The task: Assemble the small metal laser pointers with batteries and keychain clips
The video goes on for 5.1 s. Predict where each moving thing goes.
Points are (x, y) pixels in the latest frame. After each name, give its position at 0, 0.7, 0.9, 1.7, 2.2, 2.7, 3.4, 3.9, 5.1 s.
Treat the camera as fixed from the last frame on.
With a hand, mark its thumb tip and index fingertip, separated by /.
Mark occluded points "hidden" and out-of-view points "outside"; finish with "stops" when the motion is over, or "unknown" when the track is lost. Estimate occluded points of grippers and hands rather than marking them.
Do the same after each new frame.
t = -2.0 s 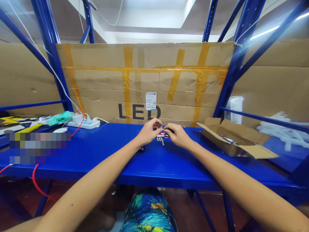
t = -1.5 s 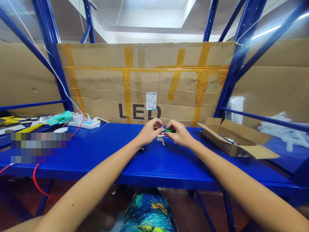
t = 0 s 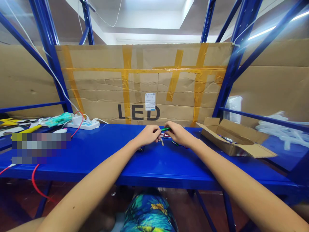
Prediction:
green laser pointer: (165, 130) (166, 131) (166, 131) (168, 134) (171, 138) (171, 132) (169, 132) (168, 135) (166, 131)
left hand: (161, 131)/(160, 137) (162, 132)/(160, 139) (163, 132)/(162, 138) (163, 136)/(163, 139) (161, 141)/(166, 140) (163, 134)/(163, 137) (163, 135)/(162, 137) (161, 137)/(161, 139) (164, 132)/(162, 139)
right hand: (167, 131)/(164, 130) (169, 131)/(166, 132) (168, 131)/(167, 134) (165, 133)/(170, 137) (168, 136)/(171, 141) (167, 135)/(170, 131) (165, 134)/(168, 135) (166, 135)/(171, 136) (168, 132)/(165, 135)

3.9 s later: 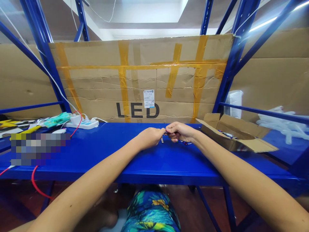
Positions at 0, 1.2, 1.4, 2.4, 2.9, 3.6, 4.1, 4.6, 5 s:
green laser pointer: (167, 132) (165, 128) (166, 129) (171, 138) (171, 138) (163, 131) (161, 129) (161, 129) (153, 123)
left hand: (160, 135)/(161, 137) (163, 129)/(161, 136) (163, 131)/(162, 136) (163, 141)/(165, 141) (163, 138)/(161, 141) (156, 131)/(156, 134) (158, 130)/(158, 132) (160, 127)/(158, 126) (151, 117)/(148, 119)
right hand: (165, 132)/(171, 133) (167, 129)/(164, 132) (165, 130)/(166, 135) (169, 138)/(172, 141) (168, 136)/(171, 140) (160, 134)/(161, 133) (161, 131)/(158, 133) (158, 132)/(159, 127) (170, 136)/(173, 137)

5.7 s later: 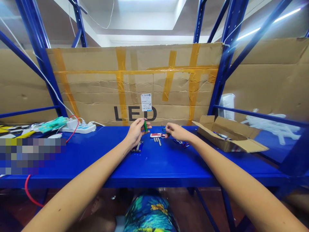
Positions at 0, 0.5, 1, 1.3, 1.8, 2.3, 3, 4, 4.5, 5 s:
green laser pointer: (145, 126) (151, 131) (151, 132) (153, 132) (154, 133) (153, 130) (158, 129) (162, 127) stops
metal keychain clip: (167, 135) (159, 132) (159, 133) (160, 131) (160, 131) (161, 128) hidden hidden hidden hidden
left hand: (146, 119)/(146, 120) (157, 131)/(155, 133) (156, 132)/(155, 134) (156, 132)/(155, 128) (156, 133)/(157, 132) (155, 131)/(154, 131) (154, 130)/(154, 129) (137, 114)/(150, 119) stops
right hand: (166, 131)/(167, 132) (158, 132)/(160, 133) (159, 133)/(161, 133) (162, 131)/(162, 133) (160, 132)/(160, 134) (163, 128)/(162, 130) (162, 133)/(158, 131) (162, 128)/(157, 127) stops

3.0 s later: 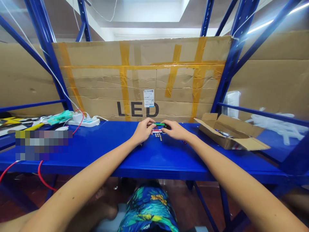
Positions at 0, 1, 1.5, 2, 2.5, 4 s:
left hand: (155, 125)/(155, 124) (139, 110)/(152, 114) stops

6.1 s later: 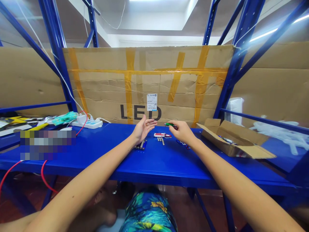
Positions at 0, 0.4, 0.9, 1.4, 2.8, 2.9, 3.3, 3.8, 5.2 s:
green laser pointer: (169, 124) (169, 124) (169, 124) (164, 123) (165, 124) (165, 124) (162, 129) (165, 125) (163, 131)
metal keychain clip: hidden hidden hidden hidden (171, 124) (171, 124) (168, 130) (171, 126) (168, 132)
left hand: (144, 114)/(155, 119) (145, 114)/(155, 120) (145, 114)/(155, 120) (162, 126)/(163, 121) (162, 124)/(161, 124) (161, 124)/(161, 124) (160, 129)/(159, 129) (161, 124)/(161, 123) (158, 131)/(161, 130)
right hand: (169, 126)/(165, 125) (169, 126)/(165, 125) (169, 126)/(165, 124) (165, 125)/(160, 123) (170, 126)/(168, 126) (170, 127)/(168, 125) (170, 129)/(167, 129) (169, 127)/(168, 126) (170, 131)/(166, 132)

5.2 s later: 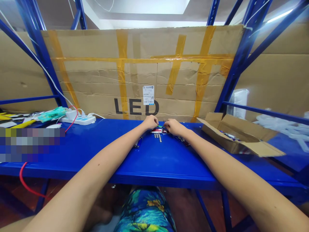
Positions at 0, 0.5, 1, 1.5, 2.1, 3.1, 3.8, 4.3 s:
gray metal laser pointer: (138, 141) (138, 141) (138, 141) (138, 141) (138, 141) (169, 127) (167, 129) (165, 132)
left hand: (155, 126)/(159, 126) (156, 128)/(158, 128) (155, 128)/(158, 127) (144, 127)/(145, 128) (140, 136)/(142, 136) (159, 136)/(159, 139) (157, 139)/(159, 142) (158, 138)/(158, 137)
right hand: (168, 126)/(163, 127) (166, 129)/(162, 130) (166, 129)/(163, 131) (163, 125)/(161, 128) (143, 147)/(137, 144) (170, 134)/(168, 129) (172, 135)/(165, 130) (170, 139)/(167, 135)

